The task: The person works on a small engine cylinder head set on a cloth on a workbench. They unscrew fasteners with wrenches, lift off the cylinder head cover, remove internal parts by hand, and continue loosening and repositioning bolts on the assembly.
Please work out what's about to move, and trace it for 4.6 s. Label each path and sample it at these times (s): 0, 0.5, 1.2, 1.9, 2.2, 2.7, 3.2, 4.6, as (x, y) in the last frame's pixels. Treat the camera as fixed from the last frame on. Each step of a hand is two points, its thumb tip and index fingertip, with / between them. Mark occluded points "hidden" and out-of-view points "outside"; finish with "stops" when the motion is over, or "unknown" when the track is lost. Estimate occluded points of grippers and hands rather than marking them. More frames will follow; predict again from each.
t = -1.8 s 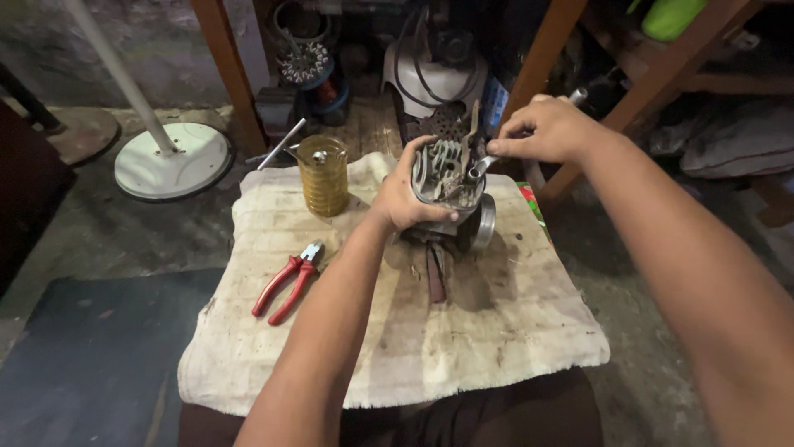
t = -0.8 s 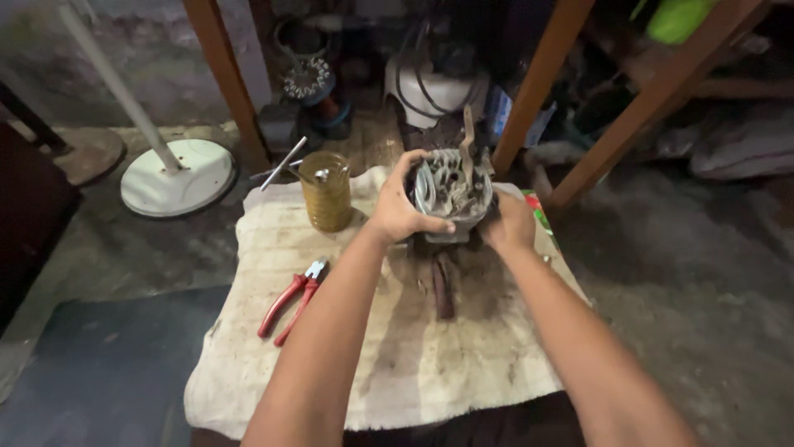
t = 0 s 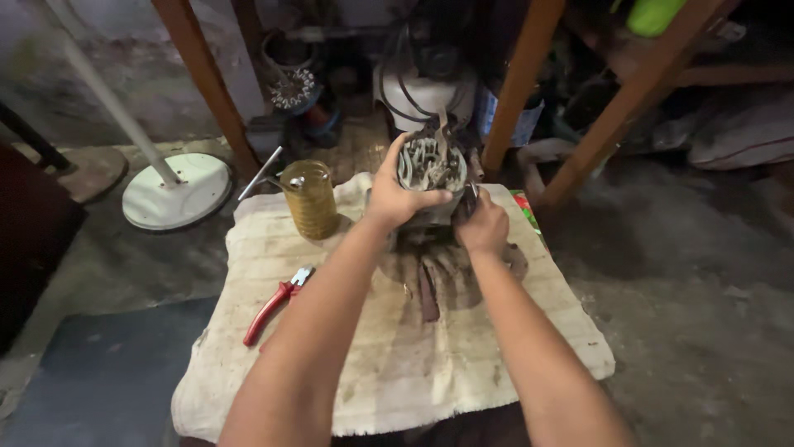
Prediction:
silver offset ring wrench: hidden hidden (558, 150) (511, 123) (528, 142) (455, 225) (464, 226) (500, 189)
right hand: (456, 196)/(470, 194) (460, 211)/(482, 193) (514, 142)/(517, 151) (478, 149)/(483, 138) (477, 152)/(490, 154) (460, 174)/(453, 191) (462, 176)/(455, 191) (463, 175)/(463, 166)

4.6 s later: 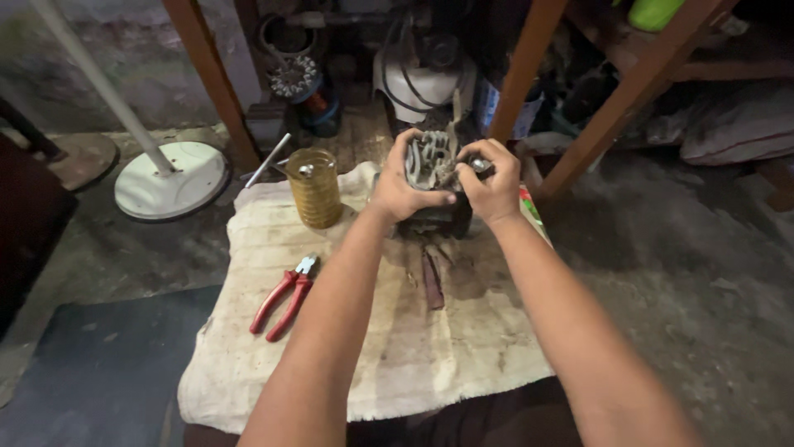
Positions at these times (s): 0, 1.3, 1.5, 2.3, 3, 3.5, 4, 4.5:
silver offset ring wrench: (499, 181) (510, 179) (510, 176) (513, 172) (560, 195) (536, 148) stops
right hand: (462, 166)/(462, 158) (465, 170)/(464, 158) (464, 170)/(465, 156) (465, 177)/(466, 157) (516, 127)/(498, 157) (469, 163)/(477, 159) (469, 173)/(488, 182) (470, 166)/(487, 176)

